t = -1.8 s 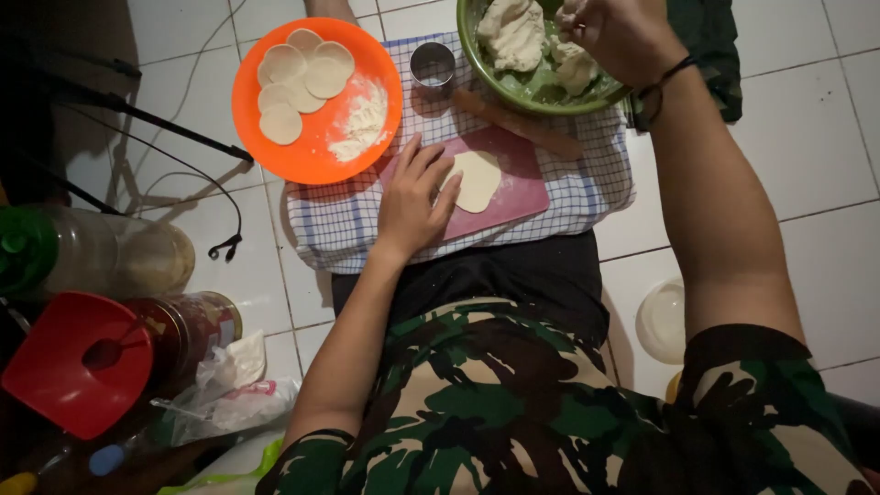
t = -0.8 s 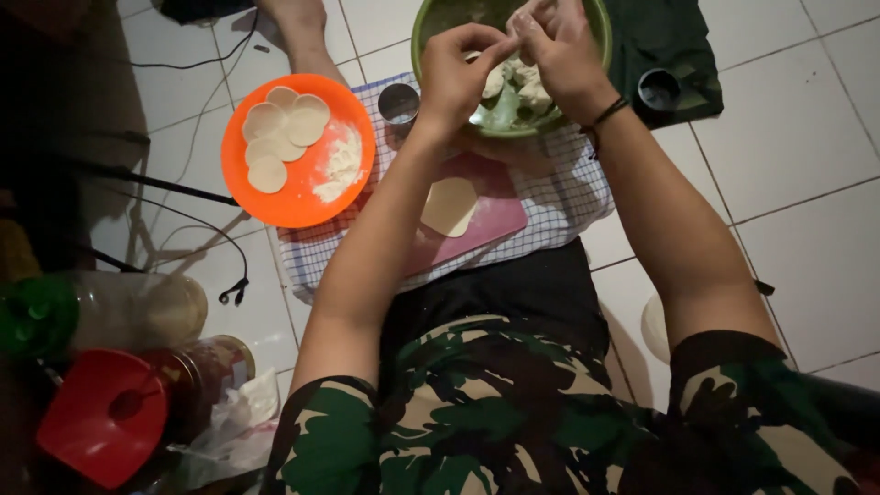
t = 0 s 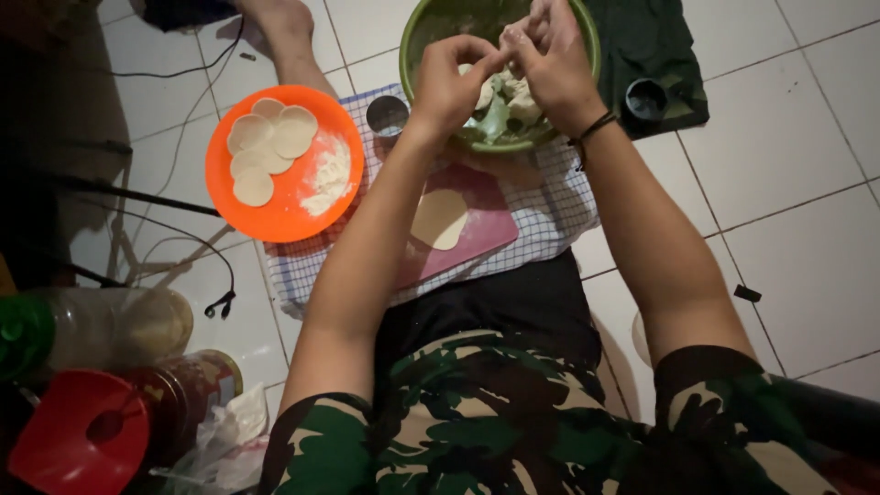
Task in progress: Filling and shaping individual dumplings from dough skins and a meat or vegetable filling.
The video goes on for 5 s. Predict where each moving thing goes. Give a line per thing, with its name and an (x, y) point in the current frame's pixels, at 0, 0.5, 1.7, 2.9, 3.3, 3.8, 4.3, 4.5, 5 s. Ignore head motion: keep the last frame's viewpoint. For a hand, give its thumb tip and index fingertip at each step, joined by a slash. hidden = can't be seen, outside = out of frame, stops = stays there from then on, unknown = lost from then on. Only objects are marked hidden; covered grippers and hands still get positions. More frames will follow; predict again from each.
right hand: (511, 34)/(526, 21) (510, 31)/(528, 21) outside/(556, 1) (511, 36)/(535, 4) (511, 32)/(538, 2) (516, 30)/(544, 0) (508, 38)/outside (506, 42)/outside (515, 26)/outside

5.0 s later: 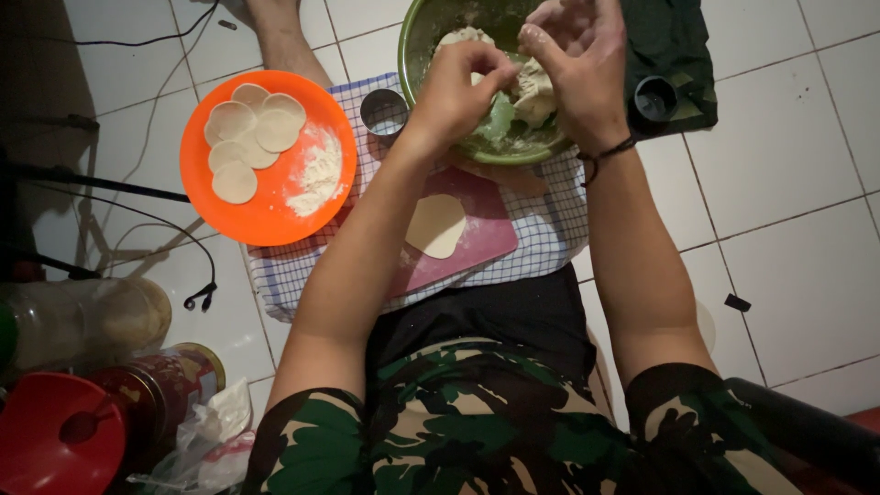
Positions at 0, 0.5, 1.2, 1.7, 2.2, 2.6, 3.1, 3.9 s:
metal ring cutter: (385, 114) (385, 114) (394, 113) (442, 201) (443, 211) (446, 203) (442, 211) (443, 212)
left hand: (511, 71)/(513, 79) (511, 100)/(509, 101) (397, 139)/(390, 133) (434, 221)/(427, 217) (446, 234)/(421, 191) (401, 206)/(397, 178) (410, 203)/(411, 189) (429, 197)/(430, 203)
right hand: (529, 37)/outside (540, 28)/(528, 35) (465, 189)/(459, 182) (449, 226)/(459, 171) (453, 235)/(454, 184) (454, 226)/(459, 177) (453, 235)/(454, 185) (464, 204)/(477, 195)

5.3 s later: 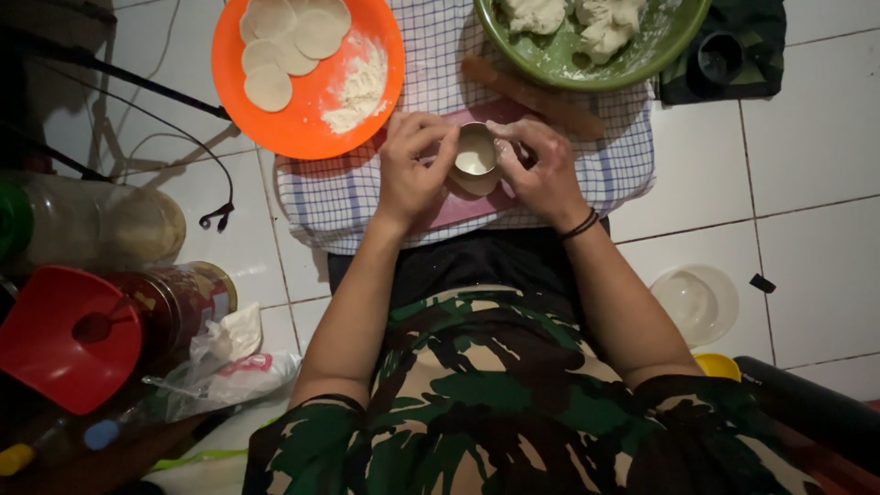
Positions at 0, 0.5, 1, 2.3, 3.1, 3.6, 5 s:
metal ring cutter: (474, 151) (472, 150) (470, 151) (464, 150) (453, 148) (459, 148) (465, 142)
left hand: (458, 132)/(462, 136) (466, 146)/(465, 146) (468, 162)/(459, 158) (470, 161)/(449, 166) (473, 194)/(457, 145) (462, 178)/(452, 106) (464, 179)/(456, 108)
right hand: (493, 144)/(491, 133) (476, 170)/(474, 165) (479, 165)/(481, 164) (468, 164)/(472, 172) (461, 168)/(463, 163) (455, 167)/(455, 120) (455, 163)/(464, 115)

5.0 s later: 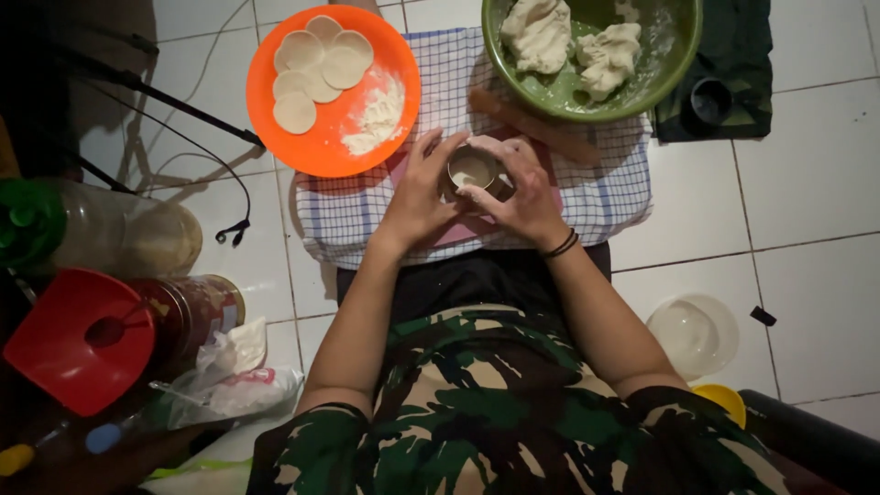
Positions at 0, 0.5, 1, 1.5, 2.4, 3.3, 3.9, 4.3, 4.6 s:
metal ring cutter: (472, 169) (477, 174) (484, 154) (456, 104) (449, 91) stops
rolled piece of dough: (467, 179) (467, 179) (467, 179) (467, 179) (467, 179) (472, 187) (470, 174) (449, 164) (455, 168)
wooden rolling pin: (535, 127) (535, 127) (535, 127) (535, 127) (539, 144) (548, 136) stops
left hand: (469, 204)/(465, 137) (473, 206)/(462, 137) (472, 201)/(460, 135) (450, 167)/(435, 137) (465, 177)/(461, 167) (473, 186)/(470, 178) (479, 208)/(466, 170) (448, 173)/(440, 159) (458, 174)/(448, 165)
right hand: (462, 188)/(471, 143) (467, 202)/(481, 147) (466, 178)/(489, 120) (432, 131)/(460, 77) (554, 177)/(573, 159) (492, 178)/(490, 168) (484, 170)/(481, 154) (463, 185)/(459, 159) (462, 184)/(460, 166)

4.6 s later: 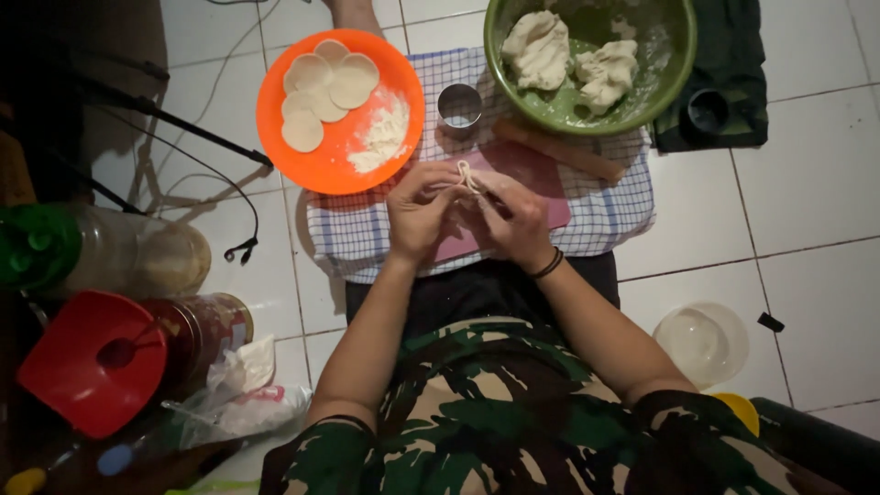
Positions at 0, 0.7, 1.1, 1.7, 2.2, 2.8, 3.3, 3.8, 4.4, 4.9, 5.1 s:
rolled piece of dough: (467, 179) (476, 183) (477, 182) (476, 175) (480, 177) (485, 172) (481, 170) (479, 170) (470, 171) stops
left hand: (469, 184)/(459, 175) (466, 183)/(463, 174) (473, 188)/(472, 178) (474, 187)/(471, 173) (474, 183)/(469, 171) (472, 183)/(474, 167) (474, 182)/(475, 166) (477, 180)/(474, 164) (467, 178)/(462, 166) (465, 177)/(465, 163) (460, 175)/(458, 156)
right hand: (473, 194)/(471, 176) (470, 194)/(471, 165) (480, 180)/(479, 167) (486, 177)/(486, 162) (486, 175)/(485, 161) (490, 167)/(494, 154) (488, 164)/(490, 151) (485, 165)/(488, 154) (475, 182)/(475, 169) stops

